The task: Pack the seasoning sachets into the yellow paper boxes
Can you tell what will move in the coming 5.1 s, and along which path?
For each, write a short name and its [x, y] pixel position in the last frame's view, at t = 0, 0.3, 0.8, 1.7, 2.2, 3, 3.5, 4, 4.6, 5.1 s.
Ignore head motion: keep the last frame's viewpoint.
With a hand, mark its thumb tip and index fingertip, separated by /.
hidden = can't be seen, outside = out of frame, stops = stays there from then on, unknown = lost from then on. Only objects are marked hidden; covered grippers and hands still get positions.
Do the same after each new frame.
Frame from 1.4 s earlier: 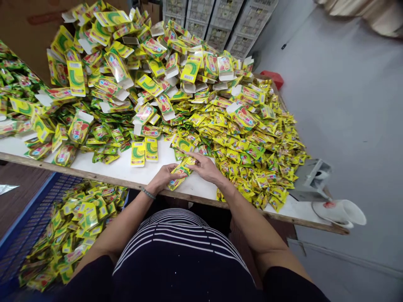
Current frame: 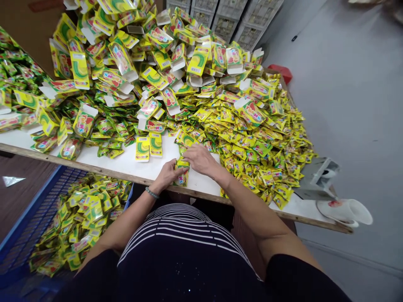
yellow paper box: [188, 140] [188, 140] [188, 140] [188, 140] [188, 140] [190, 139] [172, 156] [166, 165] [172, 170] [171, 170]
left hand: [189, 170]/[185, 166] [191, 173]/[187, 168] [184, 171]/[180, 165] [181, 170]/[173, 162] [182, 171]/[178, 163] [133, 168]/[128, 168] [176, 151]/[173, 148] [172, 160]/[168, 156] [178, 164]/[177, 159] [178, 163]/[175, 159]
right hand: [183, 160]/[186, 163] [182, 161]/[185, 164] [182, 165]/[181, 166] [181, 166]/[178, 166] [183, 168]/[179, 167] [193, 143]/[194, 136] [181, 153]/[176, 158] [195, 143]/[189, 136] [187, 152]/[182, 151] [184, 157]/[180, 160]

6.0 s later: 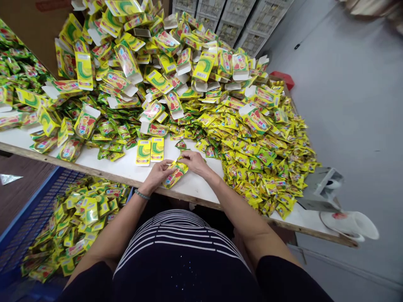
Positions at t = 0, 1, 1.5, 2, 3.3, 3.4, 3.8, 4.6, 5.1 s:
green seasoning sachet: hidden [193, 158] [181, 162] [179, 165] hidden hidden hidden hidden hidden
small bunch of yellow-green sachets: hidden hidden hidden hidden [198, 162] [198, 162] [198, 162] [195, 152] [195, 156]
left hand: [178, 170]/[176, 165] [176, 167]/[173, 165] [178, 171]/[177, 166] [179, 173]/[177, 167] [174, 168]/[169, 162] [175, 169]/[171, 162] [173, 166]/[171, 162] [172, 152]/[173, 148] [195, 162]/[188, 160]
right hand: [178, 160]/[179, 163] [187, 158]/[193, 159] [177, 162]/[183, 165] [180, 168]/[179, 164] [175, 164]/[174, 164] [176, 163]/[175, 164] [174, 173]/[170, 164] [193, 160]/[191, 154] [193, 157]/[191, 154]

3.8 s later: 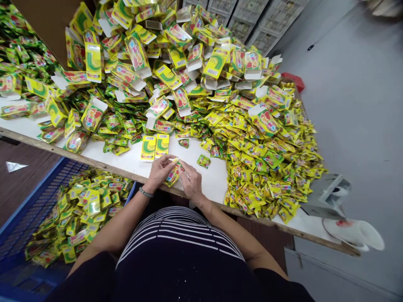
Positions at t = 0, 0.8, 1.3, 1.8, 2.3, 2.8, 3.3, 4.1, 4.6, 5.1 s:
yellow paper box: [162, 145] [162, 145] [162, 145] [162, 145] [162, 145] [162, 145] [162, 145] [162, 148] [190, 170] [181, 156]
small bunch of yellow-green sachets: [203, 161] [201, 150] [201, 154] [206, 153] [197, 152] [202, 158] [202, 156] [210, 151] [203, 154] [208, 152]
left hand: [179, 163]/[177, 158] [178, 148]/[180, 145] [201, 160]/[194, 158] [201, 155]/[194, 154] [188, 147]/[184, 151] [196, 151]/[191, 153] [196, 154]/[188, 149] [176, 142]/[172, 126] [191, 168]/[186, 159] [182, 158]/[176, 153]
right hand: [179, 170]/[175, 160] [199, 158]/[196, 152] [199, 154]/[197, 152] [201, 156]/[202, 157] [197, 150]/[201, 150] [199, 157]/[197, 155] [195, 156]/[194, 154] [205, 148]/[202, 149] [196, 153]/[196, 152] [203, 150]/[202, 150]

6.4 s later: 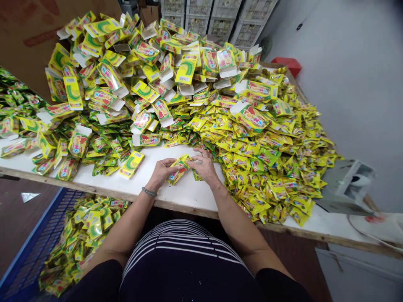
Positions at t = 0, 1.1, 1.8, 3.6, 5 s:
right hand: [186, 160]/[189, 161] [183, 163]/[180, 158] [183, 163]/[179, 164] [200, 163]/[199, 158] [175, 188]/[168, 182]

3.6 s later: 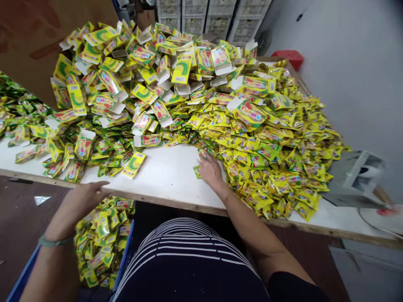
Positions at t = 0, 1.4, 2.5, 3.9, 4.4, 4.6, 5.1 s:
yellow paper box: hidden [168, 172] [176, 197] [182, 186] [189, 185] [189, 182] [178, 174]
right hand: [201, 160]/[200, 156] [175, 185]/[169, 180] [180, 199]/[186, 207] [183, 174]/[183, 177] [194, 164]/[186, 165] [197, 167]/[186, 167] [200, 174]/[207, 173]

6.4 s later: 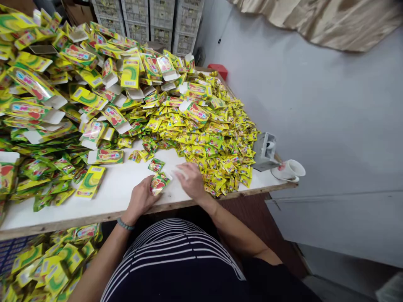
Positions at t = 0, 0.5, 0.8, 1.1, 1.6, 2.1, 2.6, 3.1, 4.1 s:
yellow paper box: [159, 183] [153, 186] [155, 187] [156, 189] [152, 189] [148, 199] [148, 197] [151, 196] [152, 196]
yellow seasoning sachet: hidden [180, 163] [164, 179] [163, 178] [157, 175] hidden hidden hidden hidden
left hand: [159, 192]/[155, 177] [153, 195]/[149, 180] [154, 199]/[152, 181] [153, 198]/[153, 182] [158, 191]/[153, 182] [148, 195]/[149, 186] [148, 191]/[142, 183] [150, 193]/[149, 187] [151, 194]/[147, 184]
right hand: [175, 169]/[174, 166] [184, 160]/[182, 161] [165, 173]/[164, 175] [159, 178]/[160, 175] [155, 175]/[153, 172] [147, 186]/[150, 190] [149, 185]/[148, 183] [153, 187]/[153, 184] [151, 181]/[149, 184]

